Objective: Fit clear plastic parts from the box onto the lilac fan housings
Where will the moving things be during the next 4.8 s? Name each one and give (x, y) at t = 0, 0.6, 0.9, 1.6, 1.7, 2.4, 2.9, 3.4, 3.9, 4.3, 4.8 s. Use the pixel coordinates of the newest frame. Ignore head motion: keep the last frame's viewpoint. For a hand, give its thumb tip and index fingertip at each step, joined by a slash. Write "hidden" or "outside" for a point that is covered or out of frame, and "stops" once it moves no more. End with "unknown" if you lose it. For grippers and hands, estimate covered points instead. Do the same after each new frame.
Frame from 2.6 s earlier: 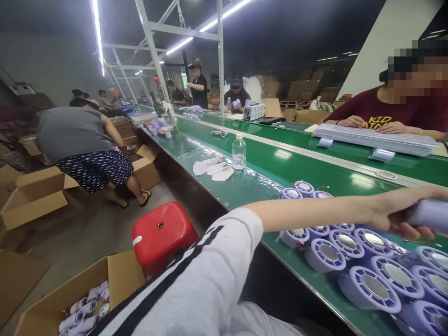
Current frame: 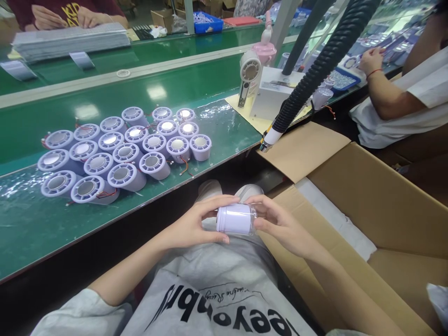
lilac fan housing with wires: (233, 219) (234, 222) (234, 222) (233, 220) (235, 216) (262, 163) (253, 167) (247, 192) (242, 203) (246, 213) (240, 220)
clear plastic cylindrical cover: (245, 220) (246, 223) (246, 223) (243, 221) (245, 219) (265, 168) (260, 172) (265, 197) (264, 209) (251, 213) (243, 220)
left hand: (230, 245)/(240, 200) (229, 247)/(240, 202) (228, 246)/(240, 204) (227, 241)/(233, 197) (229, 232)/(233, 193) (267, 155)/(265, 151) (253, 166)/(249, 157) (246, 191)/(248, 179) (236, 221)/(248, 213) (238, 235)/(249, 189) (233, 241)/(242, 198)
right hand: (249, 219)/(243, 206) (252, 203)/(247, 217) (247, 198)/(236, 230) (244, 238)/(241, 210) (243, 234)/(243, 208) (258, 176)/(268, 161) (254, 184)/(260, 163) (262, 209)/(266, 181) (260, 225)/(266, 191) (256, 229)/(253, 199) (248, 236)/(240, 206)

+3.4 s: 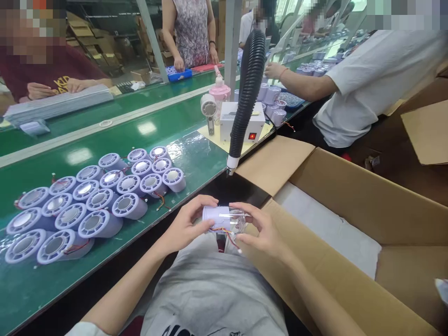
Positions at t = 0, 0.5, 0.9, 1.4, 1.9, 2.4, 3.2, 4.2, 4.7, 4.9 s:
lilac fan housing with wires: (216, 219) (210, 233) (216, 243) (213, 252) (211, 247) (210, 259) (211, 250) (226, 208) (217, 243) (217, 246)
clear plastic cylindrical cover: (236, 221) (234, 236) (220, 242) (215, 251) (214, 247) (213, 259) (214, 250) (228, 208) (219, 243) (219, 246)
left hand: (214, 220)/(216, 206) (208, 254)/(215, 243) (210, 270)/(214, 218) (207, 277)/(213, 226) (207, 276)/(211, 226) (206, 292)/(209, 233) (209, 272)/(213, 226) (223, 220)/(225, 193) (212, 271)/(213, 224) (212, 274)/(213, 228)
right hand: (235, 235)/(233, 205) (233, 253)/(231, 217) (229, 259)/(220, 227) (221, 269)/(213, 236) (224, 255)/(214, 227) (220, 280)/(216, 239) (220, 273)/(218, 234) (232, 225)/(231, 199) (227, 256)/(224, 226) (226, 249)/(225, 231)

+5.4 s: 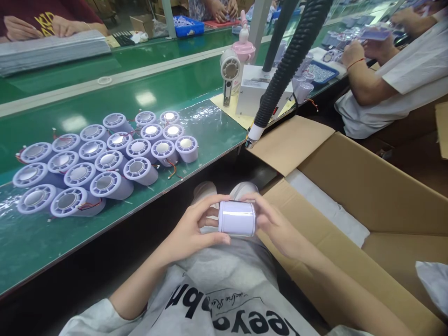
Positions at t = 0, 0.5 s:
left hand: (230, 241)/(232, 200) (231, 255)/(236, 203)
right hand: (255, 217)/(238, 205) (250, 245)/(241, 206)

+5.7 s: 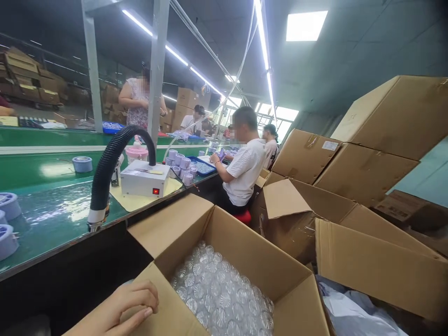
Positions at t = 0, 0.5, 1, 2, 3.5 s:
thin translucent plastic film: (221, 294) (221, 294) (214, 295) (220, 304) (232, 270)
left hand: (152, 313)/(157, 319) (224, 267)/(222, 270) (210, 275)/(211, 270) (208, 273)/(210, 268) (233, 259)/(232, 258)

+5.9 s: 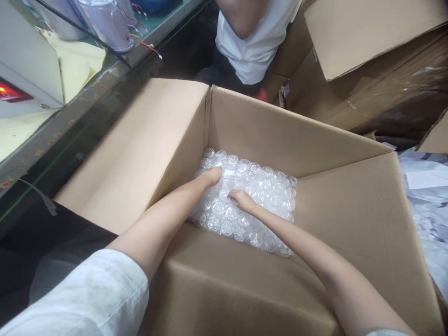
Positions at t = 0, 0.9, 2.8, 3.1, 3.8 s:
thin translucent plastic film: (234, 194) (242, 141) (253, 180) (258, 180) (257, 168)
left hand: (223, 181)/(222, 176) (242, 120)/(250, 114) (249, 170)/(249, 170) (256, 167)/(263, 167) (260, 164)/(263, 161)
right hand: (225, 196)/(227, 197) (245, 211)/(241, 200) (253, 164)/(255, 165) (260, 150)/(259, 149) unknown

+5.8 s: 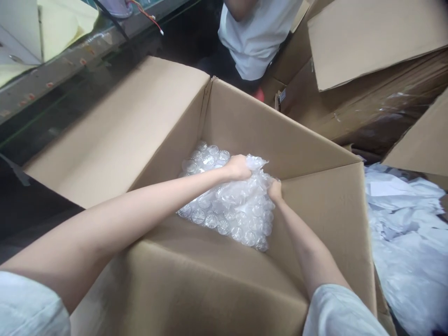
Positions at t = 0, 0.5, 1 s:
thin translucent plastic film: (249, 185) (246, 191) (247, 195)
left hand: (248, 176)/(251, 176) (248, 181)/(247, 183) (243, 185)/(245, 185)
right hand: (262, 179)/(264, 179) (252, 172)/(250, 169) (257, 200)/(258, 199)

